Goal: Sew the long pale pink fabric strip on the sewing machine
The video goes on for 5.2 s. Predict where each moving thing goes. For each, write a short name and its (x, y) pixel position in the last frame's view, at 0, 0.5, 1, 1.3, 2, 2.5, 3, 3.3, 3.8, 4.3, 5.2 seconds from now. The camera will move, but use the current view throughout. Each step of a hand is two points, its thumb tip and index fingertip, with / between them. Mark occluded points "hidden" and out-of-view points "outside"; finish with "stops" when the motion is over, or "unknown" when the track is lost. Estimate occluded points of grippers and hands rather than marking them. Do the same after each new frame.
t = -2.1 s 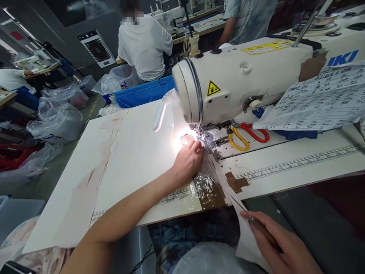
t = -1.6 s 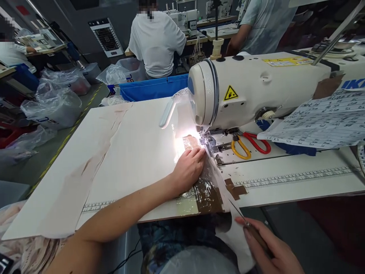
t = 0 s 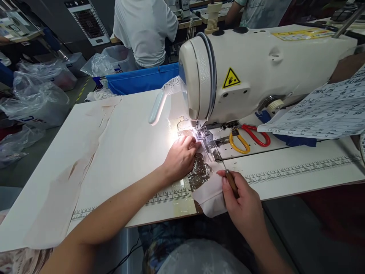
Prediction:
pale pink fabric piece: (211, 186) (208, 184) (205, 181) (201, 181) (207, 178) (201, 163) stops
wooden-handled awl: (229, 177) (224, 171) (222, 167) (217, 170) (229, 179) (216, 159) (214, 157) stops
left hand: (195, 150)/(200, 147) (193, 151)/(200, 145) (195, 151)/(198, 146) (196, 151)/(197, 146) (196, 141)/(196, 148) (199, 140)/(197, 145) (200, 140)/(198, 145) (199, 140)/(199, 144) (199, 140)/(198, 145) (199, 141)/(199, 144) (195, 145)/(201, 146)
right hand: (224, 179)/(218, 175) (219, 172)/(213, 170) (217, 168)/(211, 165) (214, 173)/(208, 168) (228, 184)/(219, 179) (217, 160)/(211, 156) stops

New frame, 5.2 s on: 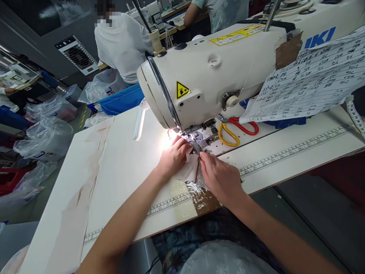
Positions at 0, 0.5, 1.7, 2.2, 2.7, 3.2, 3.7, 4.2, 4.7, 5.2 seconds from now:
pale pink fabric piece: (190, 167) (202, 194) (199, 186) (199, 186) (195, 180) (187, 174) (194, 168) (173, 148) (172, 147) (170, 145)
wooden-handled awl: (201, 156) (231, 206) (224, 201) (223, 200) (216, 189) (209, 187) (233, 179) (239, 177) stops
left hand: (184, 150)/(191, 148) (190, 159)/(191, 153) (192, 166)/(194, 153) (194, 169)/(195, 155) (189, 166)/(191, 152) (183, 158)/(189, 151) (193, 166)/(195, 155) stops
right hand: (204, 160)/(200, 156) (235, 213)/(223, 204) (232, 203)/(224, 207) (230, 202)/(226, 210) (220, 191)/(216, 199) (209, 189)/(204, 196) (227, 183)/(222, 186) (230, 181)/(225, 184) (230, 180)/(224, 183) (231, 182)/(225, 180)

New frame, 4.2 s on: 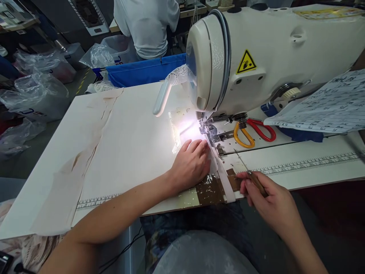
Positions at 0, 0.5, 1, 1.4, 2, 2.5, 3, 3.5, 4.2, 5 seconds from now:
pale pink fabric piece: (191, 133) (190, 133) (188, 129) (185, 123) (183, 121) (184, 119) stops
wooden-handled awl: (253, 177) (254, 178) (257, 179) (240, 170) (214, 167) (240, 175) (277, 186) (283, 168) (289, 150) (289, 150)
red and yellow scissors: (248, 131) (248, 131) (248, 131) (248, 131) (248, 131) (248, 131) (248, 131) (248, 131) (245, 131) (296, 212)
short pink elastic strip with yellow tape: (224, 180) (224, 180) (224, 180) (224, 180) (211, 149) (210, 144) (224, 180) (224, 180) (227, 188) (222, 186)
long pale pink elastic strip: hidden hidden hidden hidden hidden hidden hidden hidden (242, 226) (227, 231)
left hand: (209, 160)/(209, 149) (208, 160)/(208, 149) (208, 159)/(208, 149) (205, 153)/(203, 147) (201, 150)/(201, 148) (198, 145)/(200, 143) (192, 144)/(198, 138) (228, 253)/(237, 228) (244, 232)/(242, 234) (232, 225)/(238, 221)
right hand: (245, 179)/(237, 181) (246, 178)/(237, 179) (247, 180)/(239, 177) (239, 174)/(232, 165) (207, 163)/(202, 157) (205, 158)/(202, 151) (270, 205)/(266, 184) (280, 156)/(277, 143) (244, 136)/(250, 131) (328, 263)/(291, 223)

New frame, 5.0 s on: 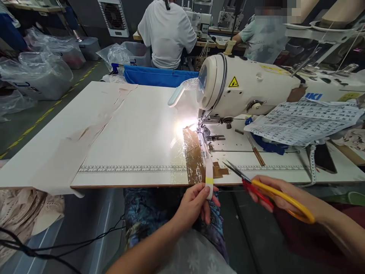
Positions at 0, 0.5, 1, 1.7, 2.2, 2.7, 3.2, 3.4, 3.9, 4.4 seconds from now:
red and yellow scissors: (257, 189) (245, 201) (246, 201) (243, 210) (261, 204) (260, 200) (250, 189) (229, 156) (215, 142) (224, 148)
short pink elastic strip with yellow tape: (209, 170) (208, 171) (211, 172) (211, 172) (213, 175) (218, 171) (191, 132) (193, 133) (191, 128) (190, 132)
long pale pink elastic strip: (209, 193) (207, 195) (208, 195) (210, 197) (204, 183) (204, 181) (195, 168) (196, 169) (196, 165) (196, 170)
left hand: (213, 184)/(217, 192) (212, 186)/(216, 195) (212, 189)/(214, 201) (215, 193)/(215, 202) (209, 165)/(211, 169) (211, 163)/(213, 168) (194, 130)/(192, 137) (197, 132)/(195, 138) (195, 126)/(195, 130) (196, 131)/(196, 136)
right hand: (264, 198)/(252, 192) (246, 222)/(252, 206) (241, 211)/(257, 203) (241, 225)/(254, 213) (253, 215)/(274, 214) (252, 209)/(267, 210) (247, 189)/(257, 193) (232, 158)/(240, 156) (221, 141)/(224, 137) (223, 148)/(232, 144)

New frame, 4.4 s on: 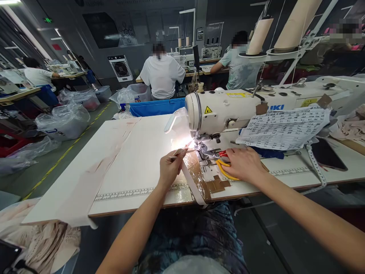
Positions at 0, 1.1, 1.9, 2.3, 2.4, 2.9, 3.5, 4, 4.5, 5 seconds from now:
wooden-handled awl: (258, 162) (258, 162) (261, 163) (268, 173) (257, 177) (196, 151) (193, 148) (191, 152) stops
red and yellow scissors: (223, 161) (231, 149) stops
short pink elastic strip with yellow tape: (184, 152) (252, 258) hidden hidden hidden hidden hidden hidden hidden hidden
long pale pink elastic strip: (192, 184) (219, 220) (199, 191) (196, 188) (197, 189) (193, 179) (190, 173) (189, 174) (184, 170) (184, 170)
left hand: (186, 151)/(189, 154) (239, 244)/(230, 231) (216, 195)/(221, 187) (192, 155)/(197, 157) (190, 153)/(194, 157) (181, 143)/(183, 142) (174, 135)/(175, 136) (171, 134)/(171, 134) (162, 128)/(162, 128) (158, 128)/(159, 127)
right hand: (217, 161)/(227, 156) (257, 255)/(253, 269) (270, 169)/(268, 165) (265, 178)/(248, 174) (252, 181)/(245, 176) (186, 153)/(191, 157) (180, 149)/(184, 152) (177, 153)/(181, 154) (176, 157)/(177, 160) (178, 156)/(179, 158)

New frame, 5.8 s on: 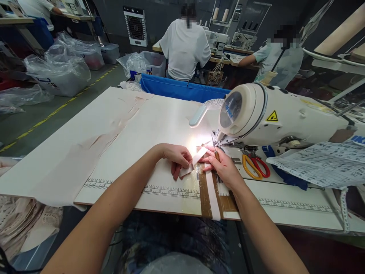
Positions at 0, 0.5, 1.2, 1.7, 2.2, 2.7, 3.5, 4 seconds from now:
wooden-handled awl: (217, 154) (217, 155) (215, 156) (214, 158) (216, 157) (216, 157) (202, 157) (214, 153)
long pale pink elastic strip: (210, 183) (210, 184) (213, 186) (190, 161) (197, 154) (198, 154) (204, 185) (207, 183)
left hand: (189, 172)/(188, 172) (189, 171)/(187, 168) (208, 151)/(193, 155) (201, 159)/(198, 157) (187, 163)/(193, 166) (188, 165)/(191, 166) (195, 152)/(192, 153) (201, 154)/(199, 158)
right hand: (205, 156)/(202, 145) (206, 156)/(202, 146) (206, 156)/(202, 144) (209, 156)/(207, 139) (209, 156)/(208, 139) (209, 156)/(206, 143) (194, 159)/(202, 166) (202, 155)/(207, 153)

